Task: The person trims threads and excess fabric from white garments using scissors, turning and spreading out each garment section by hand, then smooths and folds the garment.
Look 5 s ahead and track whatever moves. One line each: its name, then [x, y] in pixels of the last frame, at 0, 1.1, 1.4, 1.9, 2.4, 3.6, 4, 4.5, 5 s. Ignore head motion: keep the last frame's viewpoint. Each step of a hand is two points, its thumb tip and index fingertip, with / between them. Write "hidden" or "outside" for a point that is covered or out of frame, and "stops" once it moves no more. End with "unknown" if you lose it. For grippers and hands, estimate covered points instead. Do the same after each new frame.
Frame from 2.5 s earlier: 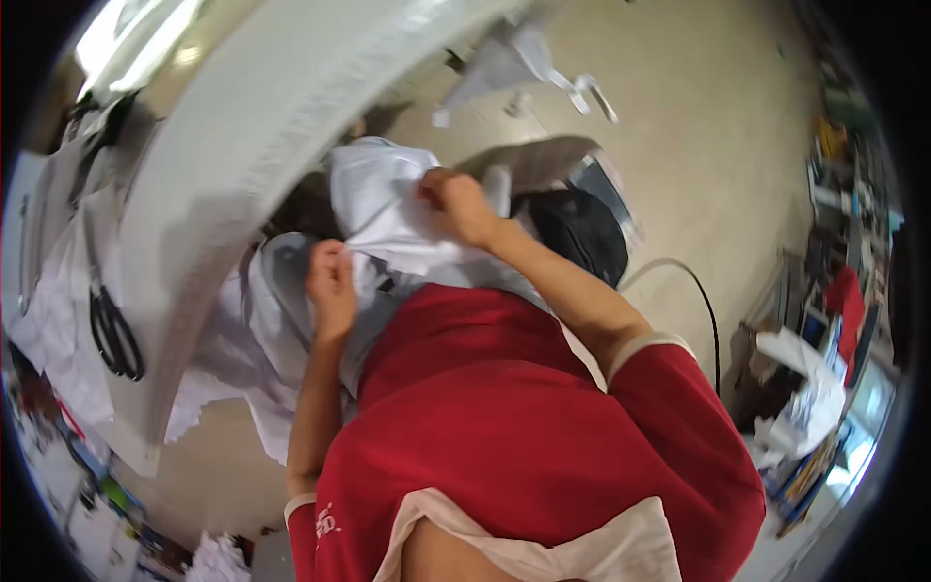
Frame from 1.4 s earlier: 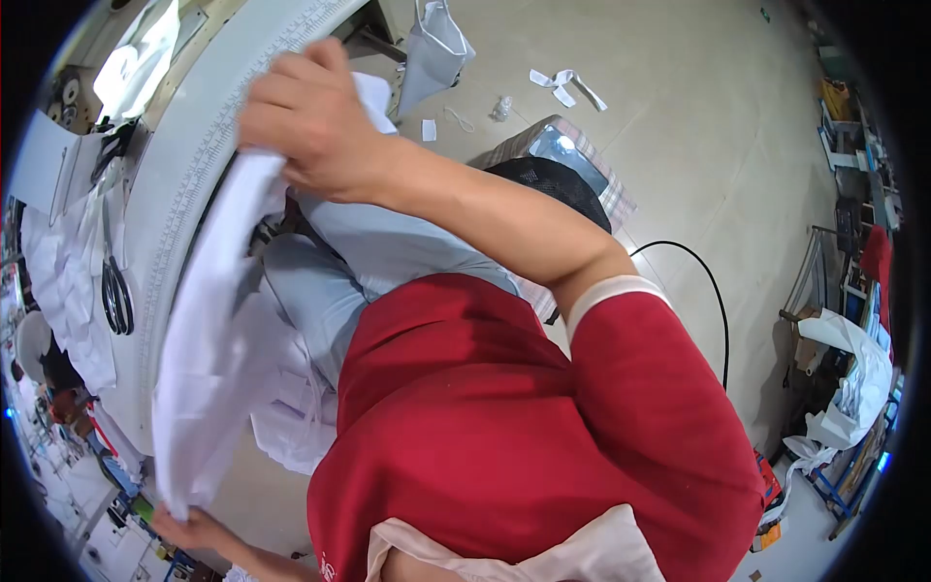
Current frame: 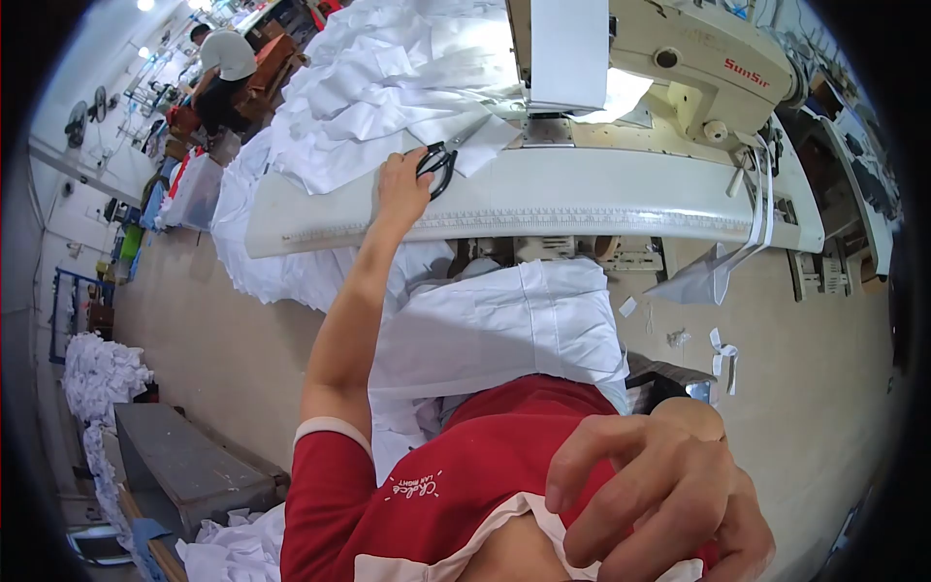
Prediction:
black-handled scissors: [445, 159] [336, 90] [342, 113] [484, 254] [553, 357] [521, 345] [520, 341] [514, 339] [507, 339]
left hand: [428, 176]/[424, 150] [342, 104]/[324, 88] [343, 135]/[332, 118] [466, 256]/[468, 226] [544, 372]/[551, 343] [522, 365]/[512, 328] [525, 356]/[508, 324] [523, 353]/[501, 324] [519, 352]/[494, 322]

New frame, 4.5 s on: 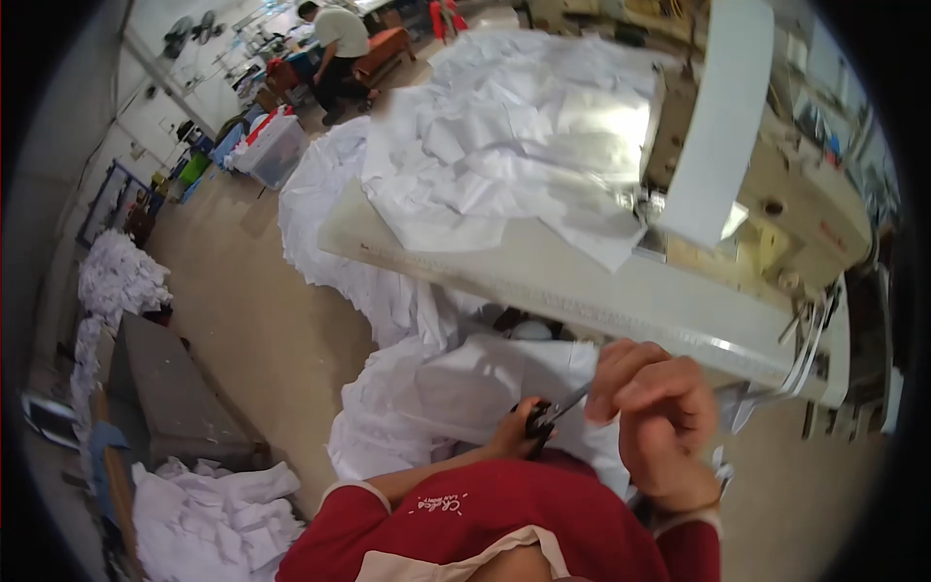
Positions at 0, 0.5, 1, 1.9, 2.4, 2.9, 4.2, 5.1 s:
black-handled scissors: [547, 418] [542, 417] [546, 418] [538, 416] [538, 407] [436, 372] hidden [187, 532]
left hand: [551, 432]/[540, 400] [549, 432]/[536, 399] [549, 433]/[536, 400] [546, 429]/[532, 399] [545, 426]/[529, 394] [440, 387]/[472, 369] unknown
right hand: [634, 435]/[623, 396] outside/[554, 529] outside/[563, 542] [557, 420]/[552, 399] [626, 265]/[624, 261] [625, 265]/[622, 264] [611, 276]/[611, 273] [615, 275]/[613, 271]

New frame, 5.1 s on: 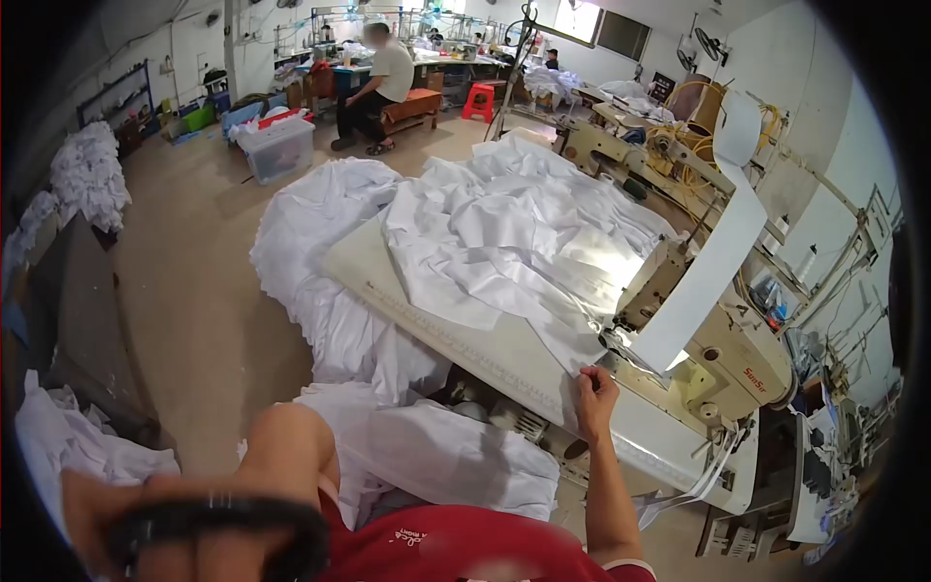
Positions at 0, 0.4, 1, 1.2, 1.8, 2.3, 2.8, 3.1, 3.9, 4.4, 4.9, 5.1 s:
black-handled scissors: [218, 524] [416, 397] [521, 508] [519, 498] [520, 500] [510, 491] stops
left hand: outside/[169, 570] [450, 398]/[435, 373] [513, 527]/[524, 505] [511, 525]/[519, 501] [504, 521]/[511, 499] [503, 520]/[507, 498] [509, 523]/[512, 502] [513, 522]/[514, 502] [517, 513]/[514, 496] stops
right hand: [584, 376]/[582, 373] [585, 377]/[583, 375] [592, 372]/[588, 380] [594, 377]/[599, 397] [590, 381]/[600, 401] [595, 415]/[591, 409] [669, 545]/[686, 527] [654, 541]/[652, 535] [672, 536]/[726, 457] [666, 534]/[713, 459] [676, 524]/[711, 465] [675, 526]/[712, 466]

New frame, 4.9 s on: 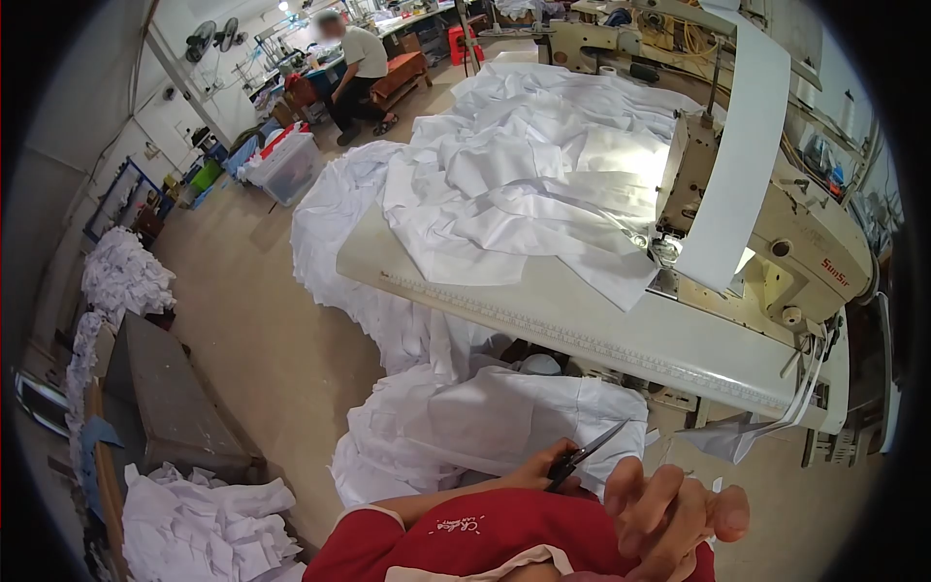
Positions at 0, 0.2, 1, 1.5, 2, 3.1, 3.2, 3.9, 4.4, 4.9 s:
black-handled scissors: [575, 458] [575, 459] [576, 459] hidden hidden [512, 404] [484, 366] [436, 290] [485, 392] [537, 467]
white garment: [521, 231] [521, 231] [521, 231] [521, 231] [521, 231] [521, 231] [521, 231] [553, 286] [590, 353] [611, 408]
right hand: outside/[749, 516] outside/[750, 518] outside/[699, 540] outside/[655, 546] outside/[619, 541] [625, 412]/[639, 423] [625, 373]/[630, 365] [674, 391]/[675, 387] [735, 416]/[735, 414] [727, 465]/[727, 461]

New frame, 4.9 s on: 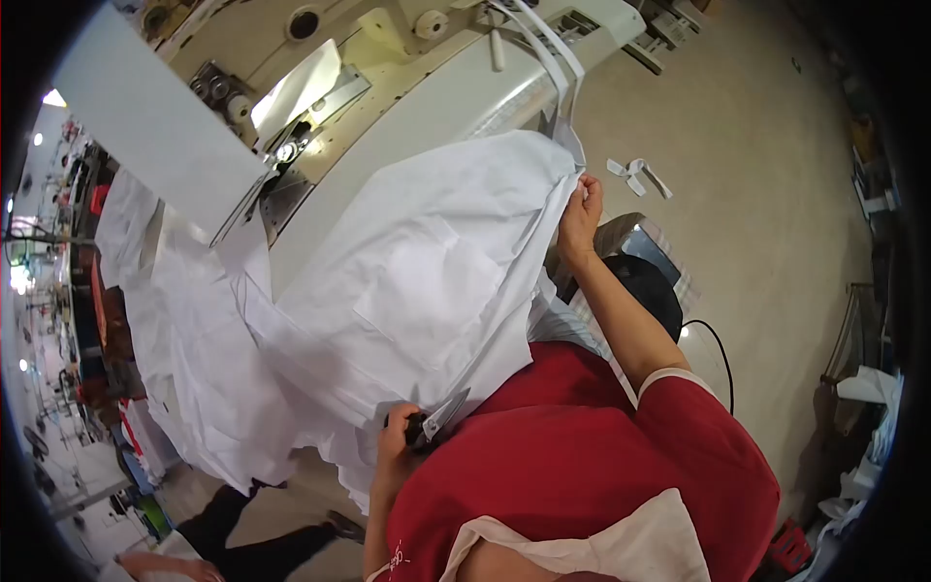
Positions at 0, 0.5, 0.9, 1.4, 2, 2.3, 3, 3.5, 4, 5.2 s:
black-handled scissors: [420, 428] [452, 391] [392, 429] [240, 411] [162, 365] [112, 329] [267, 450] [315, 410] [312, 377] [354, 434]
white garment: [429, 284] [430, 309] [403, 351] [369, 383] [376, 377] [361, 385] [373, 395] [376, 395] [378, 392] [398, 410]
white garment: hidden hidden hidden [183, 336] [230, 328] [190, 269] [196, 321] stops
left hand: [437, 433]/[414, 410] [460, 399]/[445, 380] [403, 424]/[368, 418] [252, 405]/[225, 416] [164, 367]/[143, 364] [120, 332]/[103, 330] [266, 440]/[241, 436] [327, 434]/[305, 394] [309, 390]/[314, 365] [361, 431]/[354, 408]
right hand: [576, 180]/[572, 177] [576, 225]/[577, 219] [433, 262]/[423, 246] [373, 323]/[375, 313] [388, 308]/[410, 307] [385, 315]/[398, 312] [372, 338]/[367, 313] [345, 344]/[340, 330] [355, 349]/[351, 340] [423, 415]/[422, 385]

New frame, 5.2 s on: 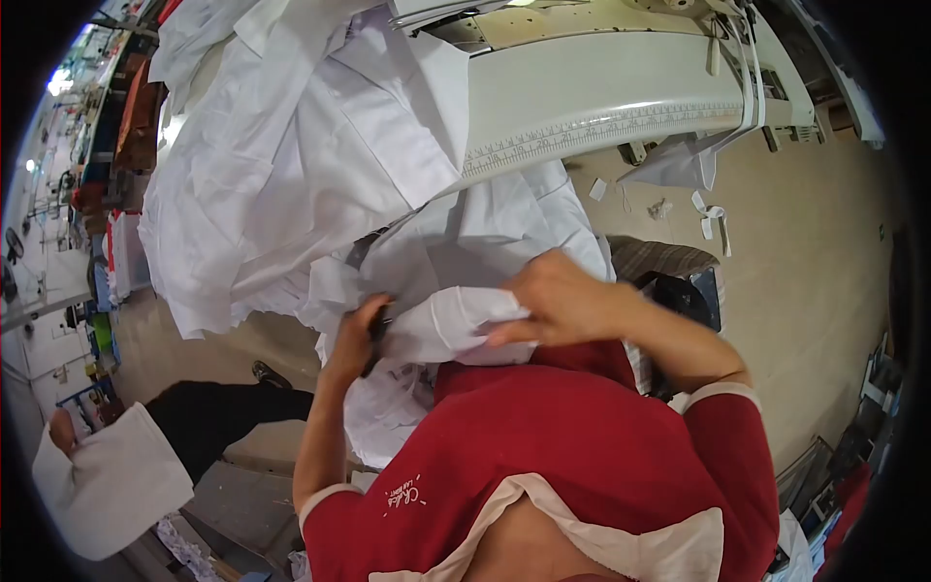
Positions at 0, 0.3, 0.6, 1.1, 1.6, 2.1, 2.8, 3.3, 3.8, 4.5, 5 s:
black-handled scissors: [378, 329] [228, 409] [299, 350] [368, 327] [218, 183] [135, 214] [265, 484] [363, 400] [332, 394] [337, 376] [374, 405]
white garment: [444, 323] [421, 332] [525, 276] [478, 274] [417, 298] [417, 298] hidden hidden hidden hidden hidden
white garment: [240, 138] [240, 138] [240, 138] [240, 138] [258, 103] [256, 99] [421, 231] [491, 277] [481, 253] [474, 270] [469, 297]
white garment: [356, 145] [356, 145] [356, 145] [356, 145] [339, 167] [292, 202] stops
left hand: [387, 329]/[392, 300] [238, 397]/[227, 374] [293, 346]/[289, 319] [362, 325]/[353, 309] [228, 194]/[203, 174] [148, 228]/[121, 207] [272, 486]/[247, 465] [372, 399]/[359, 377] [332, 391]/[327, 366] [340, 390]/[329, 357] [376, 414]/[373, 393]
right hand: [502, 346]/[507, 312] [591, 265]/[586, 249] [662, 188]/[662, 162] [575, 251]/[565, 235] [408, 139]/[410, 168] [312, 97]/[320, 96] [686, 238]/[564, 112] [626, 285]/[617, 295] [620, 257]/[616, 258] [618, 234]/[620, 231] [705, 219]/[701, 207]

